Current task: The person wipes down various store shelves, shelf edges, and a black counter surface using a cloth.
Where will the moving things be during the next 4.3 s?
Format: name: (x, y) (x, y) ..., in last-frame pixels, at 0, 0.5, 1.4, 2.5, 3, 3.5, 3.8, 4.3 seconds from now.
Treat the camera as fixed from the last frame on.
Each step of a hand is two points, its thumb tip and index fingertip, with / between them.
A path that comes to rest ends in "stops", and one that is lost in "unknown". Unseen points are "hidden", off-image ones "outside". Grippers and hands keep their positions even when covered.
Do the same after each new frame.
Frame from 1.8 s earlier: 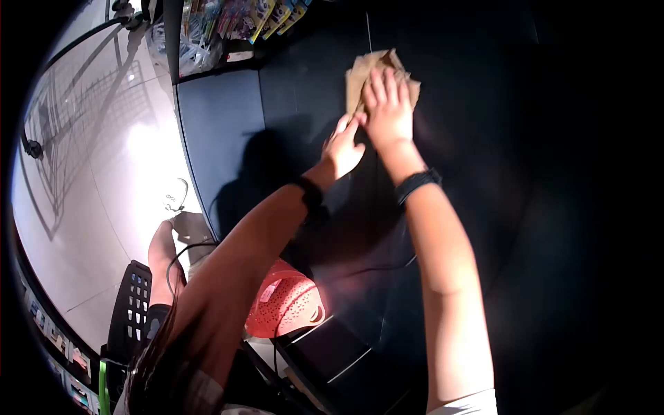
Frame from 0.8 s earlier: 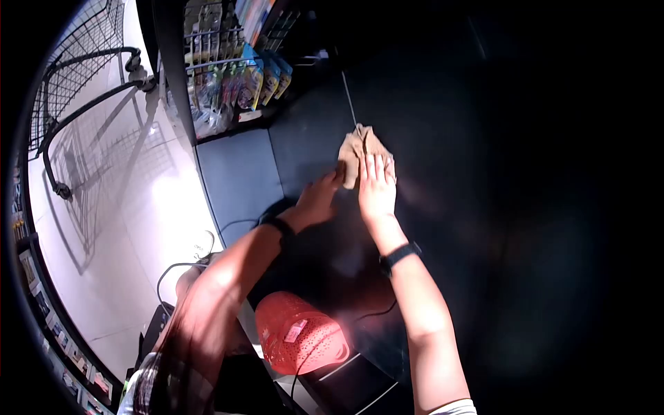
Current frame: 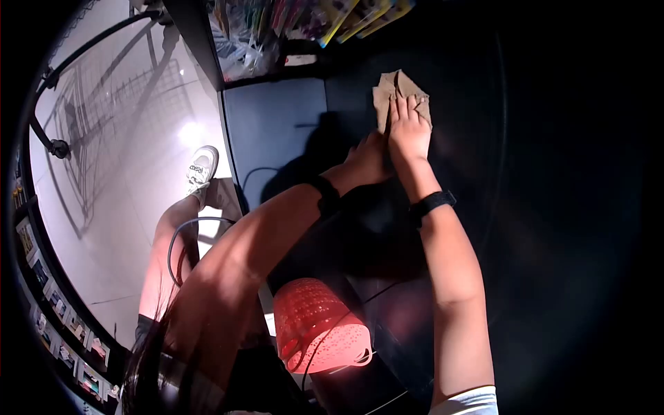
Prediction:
tan cleaning cloth: (400, 99) (362, 100) (375, 244) hidden hidden hidden hidden hidden
left hand: (390, 164)/(390, 128) (373, 152)/(375, 135) (361, 280)/(364, 258) unknown
right hand: (394, 119)/(396, 94) (361, 120)/(364, 100) (375, 253)/(377, 237) unknown

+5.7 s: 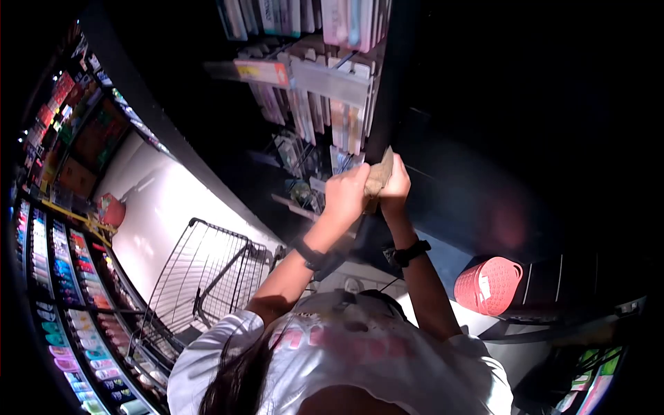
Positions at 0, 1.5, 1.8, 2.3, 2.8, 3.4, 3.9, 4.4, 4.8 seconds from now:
tan cleaning cloth: (378, 176) (398, 321) (427, 384) outside (436, 411) (444, 360) (430, 378) (429, 364) (428, 370)
black shopping basket with green handle and white contents: (466, 395) (466, 395) (466, 395) outside outside (498, 381) (501, 368) (504, 358) (487, 382)
left hand: (365, 181)/(363, 174) (401, 316)/(410, 308) (430, 385)/(436, 381) outside (447, 405)/(445, 398) (457, 350)/(456, 343) (441, 374)/(438, 369) (433, 357)/(448, 348) (430, 350)/(447, 343)
right hand: (382, 160)/(385, 149) (405, 326)/(410, 319) (428, 388)/(434, 384) outside outside (450, 369)/(459, 366) (427, 379)/(438, 373) (432, 364)/(429, 360) (440, 373)/(435, 368)

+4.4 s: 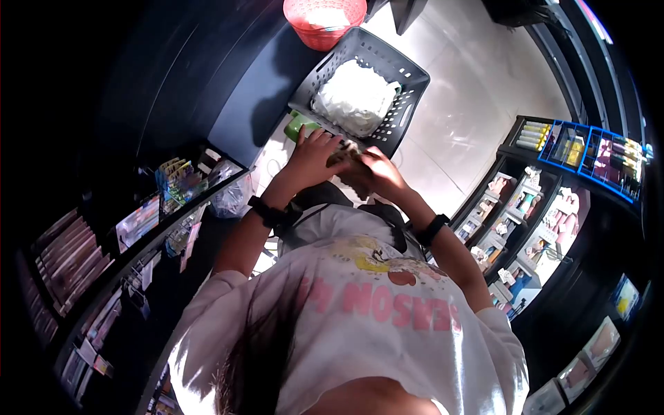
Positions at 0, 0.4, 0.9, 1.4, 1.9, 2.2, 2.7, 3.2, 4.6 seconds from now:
tan cleaning cloth: (353, 168) (359, 176) (479, 172) (547, 171) (583, 103) (581, 84) (601, 72) (605, 68) (618, 89)
black shopping basket with green handle and white contents: (358, 93) (362, 95) (305, 79) stops
left hand: (342, 162)/(340, 133) (336, 156)/(335, 128) (440, 139)/(423, 121) (546, 175)/(546, 167) (588, 97)/(584, 97) (581, 75)/(579, 74) (600, 67)/(599, 66) (605, 65)/(605, 66) (615, 87)/(617, 87)
right hand: (351, 169)/(351, 161) (373, 159)/(363, 161) (484, 187)/(479, 178) (550, 180)/(556, 167) (586, 114)/(586, 111) (587, 90)/(587, 89) (605, 78)/(605, 78) (608, 75)/(607, 74) (618, 93)/(619, 91)

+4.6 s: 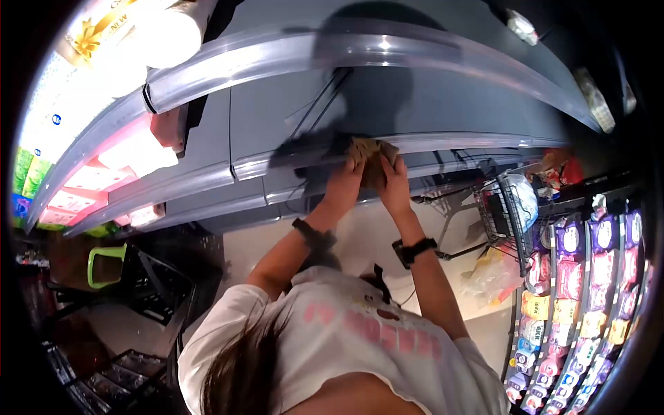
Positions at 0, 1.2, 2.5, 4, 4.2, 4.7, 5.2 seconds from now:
tan cleaning cloth: (371, 159) (396, 121) (322, 118) (295, 101) (271, 138) (355, 114) (375, 130)
black metal display hook: (322, 104) (322, 104) (322, 104) (285, 106) (288, 99) (329, 101) (355, 92)
left hand: (356, 174)/(365, 154) (395, 137)/(393, 138) (325, 127)/(315, 121) (274, 138)/(261, 131) (263, 137)/(259, 129) (302, 121)/(297, 120) (319, 102)/(321, 100)
right hand: (383, 173)/(382, 153) (399, 132)/(393, 123) (327, 119)/(321, 102) (301, 99)/(297, 95) (281, 137)/(274, 135) (358, 96)/(355, 92) (385, 112)/(376, 107)

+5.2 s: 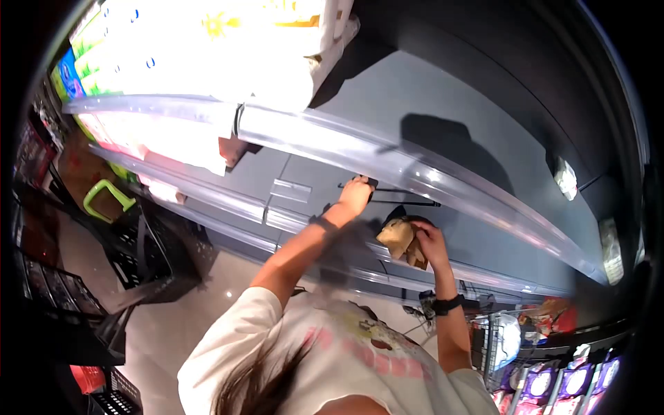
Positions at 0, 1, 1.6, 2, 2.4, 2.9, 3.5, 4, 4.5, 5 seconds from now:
tan cleaning cloth: (403, 240) (376, 232) (397, 247) (439, 315) outside outside outside hidden outside outside
left hand: (366, 193)/(369, 191) (359, 244)/(365, 223) (382, 250)/(399, 235) (438, 311)/(448, 310) outside outside outside unknown
right hand: (418, 228)/(412, 220) (379, 238)/(385, 227) (398, 256)/(402, 244) (436, 318)/(442, 312) outside outside outside unknown

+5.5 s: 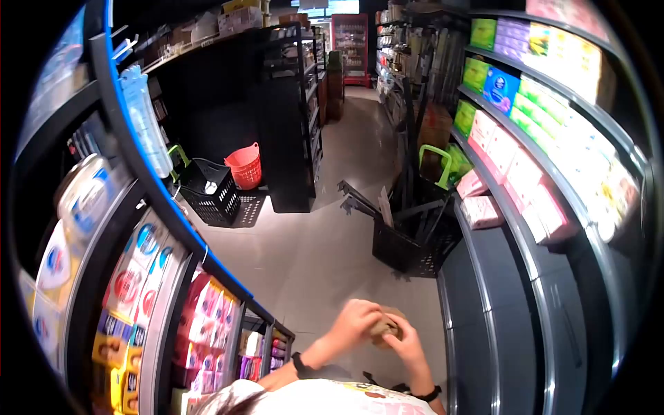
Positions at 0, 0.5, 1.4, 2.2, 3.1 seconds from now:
tan cleaning cloth: (386, 326) (327, 196) (316, 118) (342, 123) (348, 103)
left hand: (373, 325)/(379, 314) (320, 194)/(321, 181) (308, 120)/(315, 115) (341, 120)/(346, 119) (344, 105)/(346, 100)
right hand: (383, 333)/(385, 314) (330, 197)/(331, 189) (320, 118)/(322, 118) (369, 127)/(374, 131) (351, 102)/(352, 103)

